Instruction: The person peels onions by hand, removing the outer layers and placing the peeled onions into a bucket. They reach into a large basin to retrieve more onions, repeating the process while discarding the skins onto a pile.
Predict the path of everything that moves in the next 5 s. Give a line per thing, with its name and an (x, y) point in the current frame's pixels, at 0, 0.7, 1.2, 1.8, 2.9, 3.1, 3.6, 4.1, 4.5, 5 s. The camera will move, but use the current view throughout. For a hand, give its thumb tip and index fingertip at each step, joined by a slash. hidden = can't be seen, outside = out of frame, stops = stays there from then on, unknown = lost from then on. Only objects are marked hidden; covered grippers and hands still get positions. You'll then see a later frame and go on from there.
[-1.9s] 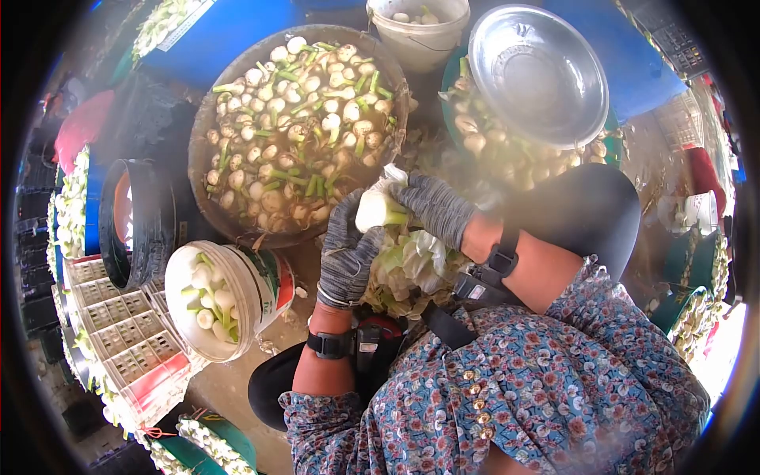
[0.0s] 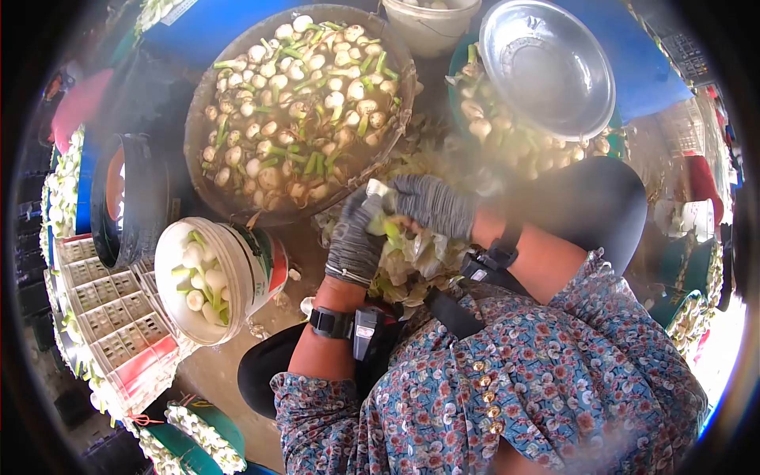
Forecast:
white onion with green stalk: (381, 208) (361, 211) (310, 220) hidden hidden hidden hidden hidden hidden hidden
white onion with green stalk: hidden hidden hidden hidden (360, 178) (356, 188) (376, 182) (374, 185) (384, 186) (364, 215)
left hand: (390, 214)/(386, 190) (377, 223)/(366, 199) (292, 219)/(301, 204) (329, 128)/(333, 127) (368, 187)/(359, 165) (355, 193)/(346, 178) (377, 189)/(367, 172) (380, 193)/(368, 175) (393, 195)/(383, 169) (347, 192)/(367, 197)
right hand: (402, 226)/(387, 212) (401, 194)/(397, 173) (395, 180)/(399, 166) (392, 205)/(396, 191) (376, 177)/(373, 163) (379, 179)/(379, 172) (400, 171)/(404, 165) (397, 180)/(402, 168) (427, 141)/(433, 139) (389, 203)/(383, 187)

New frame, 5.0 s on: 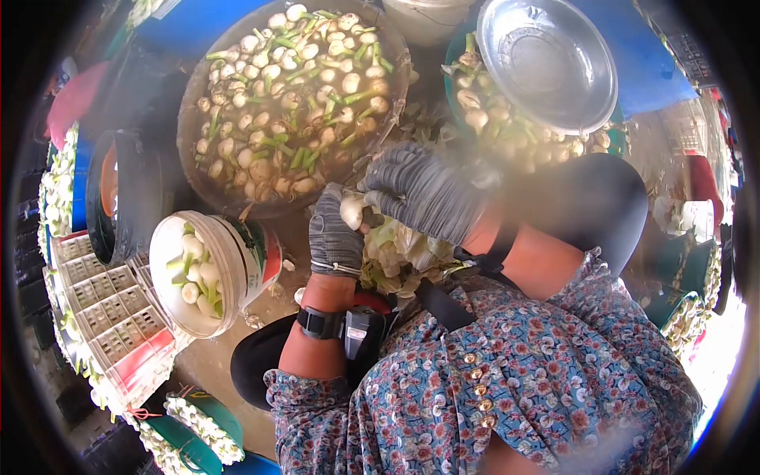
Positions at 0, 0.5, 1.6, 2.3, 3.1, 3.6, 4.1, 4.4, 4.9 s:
white onion with green stalk: (353, 210) (360, 192) (346, 176) (418, 152) (393, 178) (435, 129) (387, 196) (384, 203) (401, 169)
white onion with green stalk: hidden hidden hidden (375, 107) (355, 183) (352, 182) (343, 204) (356, 205) (369, 187)
left hand: (336, 186)/(356, 191) (374, 195)/(362, 169) (329, 164)/(340, 159) (377, 113)/(375, 104) (362, 201)/(348, 166) (348, 190)/(348, 161) (319, 171)/(348, 182) (319, 170)/(361, 182) (377, 197)/(376, 183)
right hand: (377, 198)/(372, 181) (382, 187)/(384, 183) (377, 203)/(374, 181) (404, 134)/(399, 131) (379, 177)/(383, 168) (418, 132)/(424, 129) (373, 197)/(368, 181) (377, 204)/(378, 187) (387, 177)/(393, 174)

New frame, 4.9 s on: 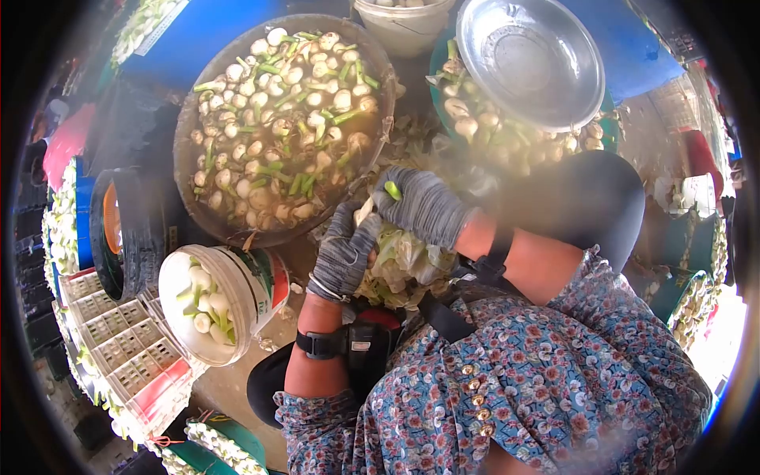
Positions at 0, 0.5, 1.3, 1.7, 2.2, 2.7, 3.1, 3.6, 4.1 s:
white onion with green stalk: (393, 191) (390, 209) (417, 169) (397, 202) (399, 193) (409, 171) hidden hidden hidden
white onion with green stalk: (363, 213) (350, 220) (354, 210) (356, 204) (369, 207) (375, 239) (385, 119) hidden hidden
left hand: (372, 222)/(370, 207) (362, 228)/(355, 201) (350, 218)/(346, 185) (354, 214)/(349, 193) (368, 219)/(363, 196) (383, 223)/(382, 203) (367, 91)/(387, 98) (346, 80)/(345, 80) (360, 114)/(355, 110)
right hand: (380, 201)/(386, 197) (374, 225)/(385, 216) (412, 181)/(412, 164) (374, 202)/(369, 181) (380, 194)/(384, 185) (382, 173)/(374, 153) (431, 111)/(423, 108) (387, 145)/(385, 148) (392, 133)/(388, 139)

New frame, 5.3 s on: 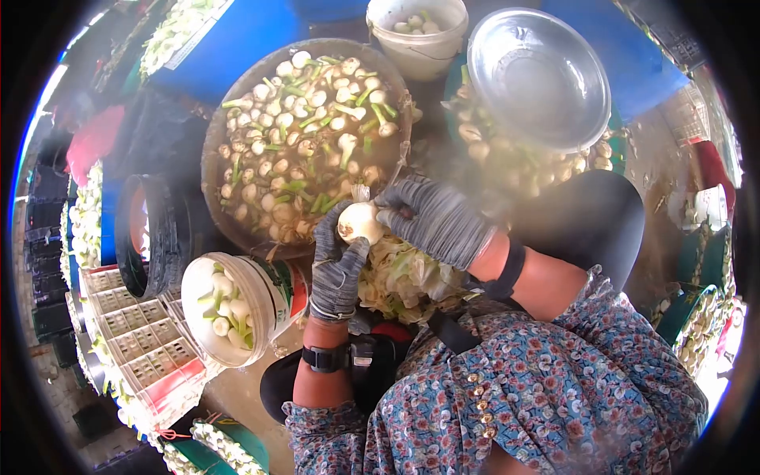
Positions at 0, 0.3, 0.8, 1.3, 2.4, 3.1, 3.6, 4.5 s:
large white onion with green stalk: (360, 223) (369, 220) (355, 228) (374, 239) (373, 227) hidden hidden hidden
left hand: (366, 243)/(346, 206) (373, 239)/(357, 207) (382, 240)/(357, 213) (384, 252)/(366, 218) (368, 237)/(356, 206) (203, 256)/(220, 230) (374, 177)/(364, 171) (371, 233)/(363, 205)
right hand: (385, 213)/(390, 203) (394, 209)/(398, 202) (429, 157)/(430, 147) (388, 226)/(389, 217) (399, 201)/(398, 195) (406, 259)/(409, 243) (401, 238)/(407, 226) (393, 210)/(391, 202)

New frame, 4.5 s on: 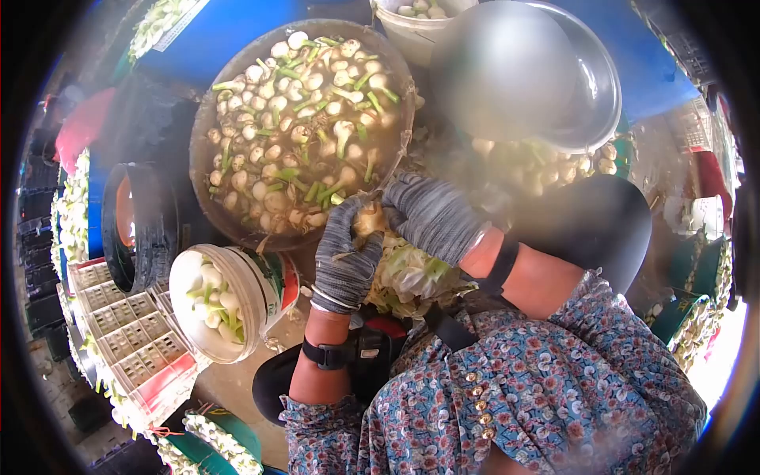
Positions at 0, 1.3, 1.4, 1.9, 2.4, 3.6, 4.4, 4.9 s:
white onion with short stalk: (369, 220) (373, 234) (371, 237) (374, 238) (377, 222) (364, 213) (361, 208) (370, 215)
left hand: (370, 232)/(363, 201) (379, 232)/(370, 209) (374, 226)/(369, 212) (341, 205)/(372, 208) (390, 238)/(375, 196) (382, 228)/(372, 198) (348, 209)/(360, 197) (385, 212)/(376, 196)
right hand: (396, 208)/(394, 199) (390, 212)/(390, 193) (388, 223)/(387, 203) (390, 226)/(393, 217) (391, 216)/(396, 208) (424, 204)/(420, 176) (411, 267)/(416, 248) (392, 211)/(390, 206)

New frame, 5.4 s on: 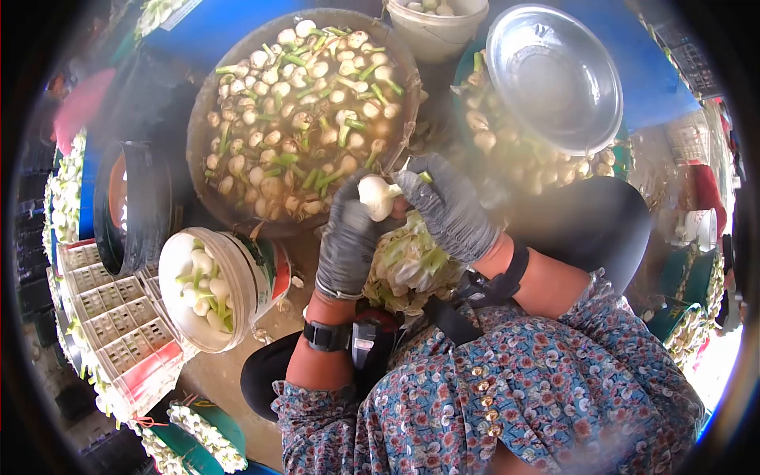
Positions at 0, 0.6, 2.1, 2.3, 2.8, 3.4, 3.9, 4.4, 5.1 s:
white onion with short stalk: (378, 196) (394, 210) outside hidden hidden hidden hidden hidden hidden
small onion with green stalk: hidden hidden hidden hidden (373, 145) (375, 198) (374, 198) (377, 194) (384, 201)
left hand: (388, 199)/(381, 180) (394, 227)/(390, 199) (372, 10)/(389, 13) (378, 47)/(377, 56) (377, 154)/(374, 145) (384, 214)/(370, 177) (392, 216)/(370, 180) (391, 211)/(372, 174) (395, 216)/(377, 183)
right hand: (406, 188)/(405, 182) (405, 198)/(412, 192) (407, 257)/(408, 248) (422, 241)/(435, 234) (408, 180)/(418, 181) (397, 187)/(403, 183) (402, 187)/(409, 184) (412, 175)/(414, 170) (408, 186)/(413, 177)

